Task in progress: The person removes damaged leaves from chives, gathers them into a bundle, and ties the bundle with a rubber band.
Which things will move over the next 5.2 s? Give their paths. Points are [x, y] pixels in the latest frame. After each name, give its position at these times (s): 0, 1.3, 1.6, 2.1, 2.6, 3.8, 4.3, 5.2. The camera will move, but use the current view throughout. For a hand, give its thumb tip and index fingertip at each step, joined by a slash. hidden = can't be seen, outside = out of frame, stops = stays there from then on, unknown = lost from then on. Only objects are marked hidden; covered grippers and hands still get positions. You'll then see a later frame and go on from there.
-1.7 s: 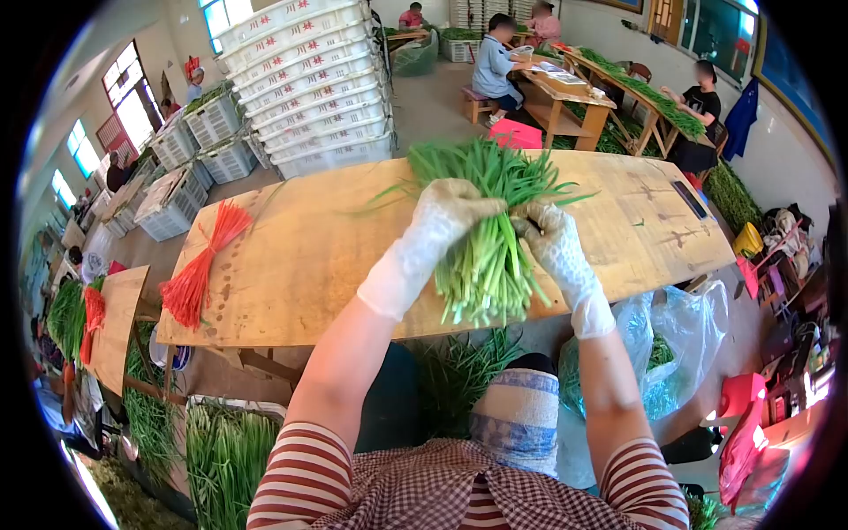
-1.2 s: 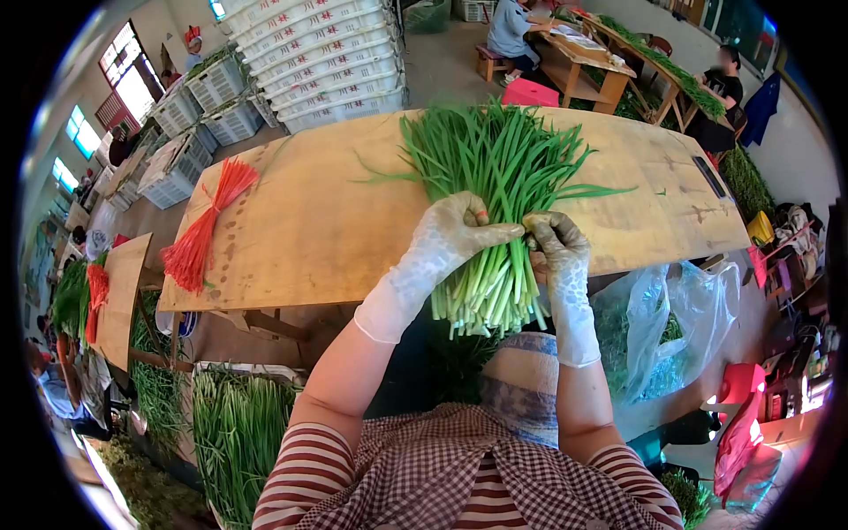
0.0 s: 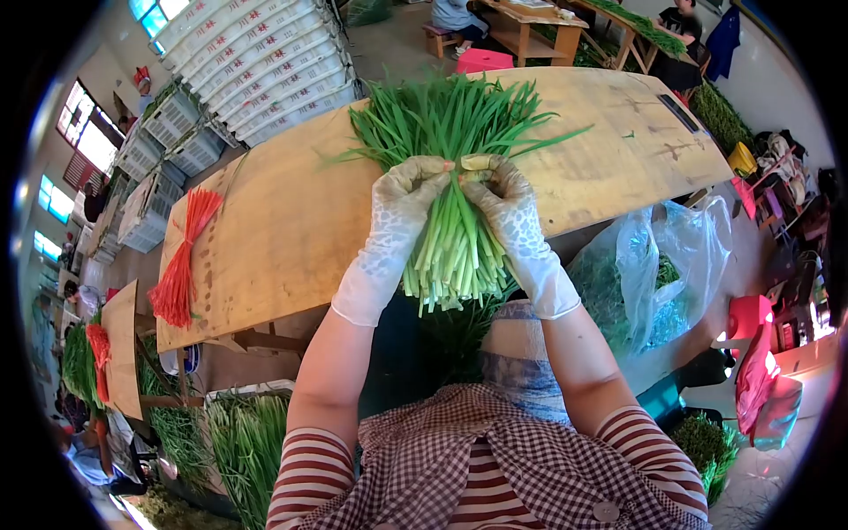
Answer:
bundle of green chives: [453, 183] [463, 174] [459, 173] [458, 174] [457, 175] [474, 240] [333, 111] [243, 133]
red rubber band: [457, 168] [476, 181] [470, 177] [465, 182] hidden [476, 267] [361, 200] [285, 269]
left hand: [447, 177]/[445, 166] [481, 221]/[478, 142] [475, 196]/[466, 176] [465, 194]/[471, 163] [474, 207]/[468, 199] [437, 267]/[452, 254] [326, 133]/[318, 94] [214, 129]/[226, 79]
right hand: [466, 184]/[467, 164] [492, 171]/[483, 166] [483, 178]/[483, 173] [490, 177]/[490, 170] [485, 184]/[481, 180] [562, 269]/[503, 272] [342, 160]/[352, 94] [247, 163]/[260, 106]

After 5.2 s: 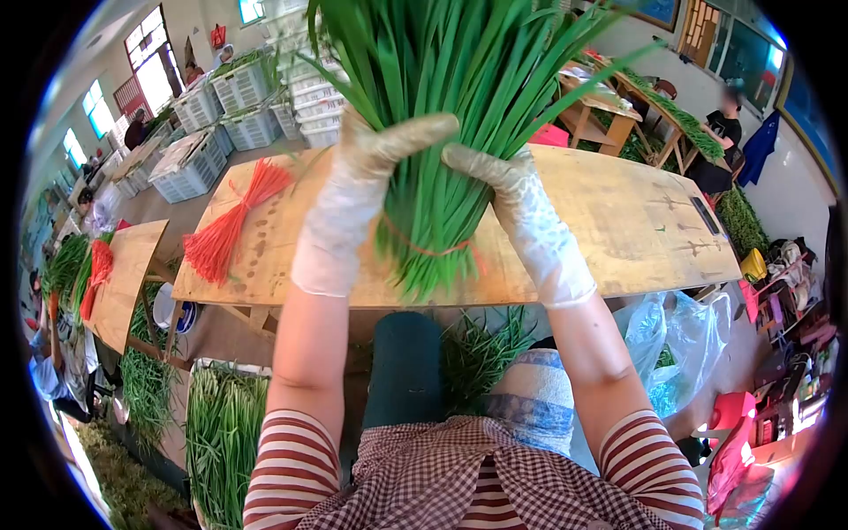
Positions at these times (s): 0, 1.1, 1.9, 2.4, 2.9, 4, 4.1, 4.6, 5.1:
bundle of green chives: [440, 132] [407, 235] [414, 235] [417, 249] [414, 257] [442, 316] [448, 297] [439, 159] [470, 224]
red rubber band: [432, 252] [404, 250] [417, 241] [415, 256] [416, 262] [457, 403] [462, 391] [447, 239] [435, 233]
left hand: [429, 116]/[424, 80] [376, 254]/[384, 237] [390, 236]/[385, 226] [416, 305]/[418, 300] [389, 312]/[396, 316] [458, 377]/[447, 344] [462, 355]/[449, 318] [436, 193]/[435, 172] [433, 212]/[424, 168]
right hand: [448, 157]/[455, 118] [431, 265]/[428, 235] [446, 249]/[451, 236] [420, 280]/[434, 297] [432, 284]/[479, 245] [452, 386]/[455, 355] [455, 378]/[463, 325] [453, 207]/[455, 179] [469, 238]/[483, 220]

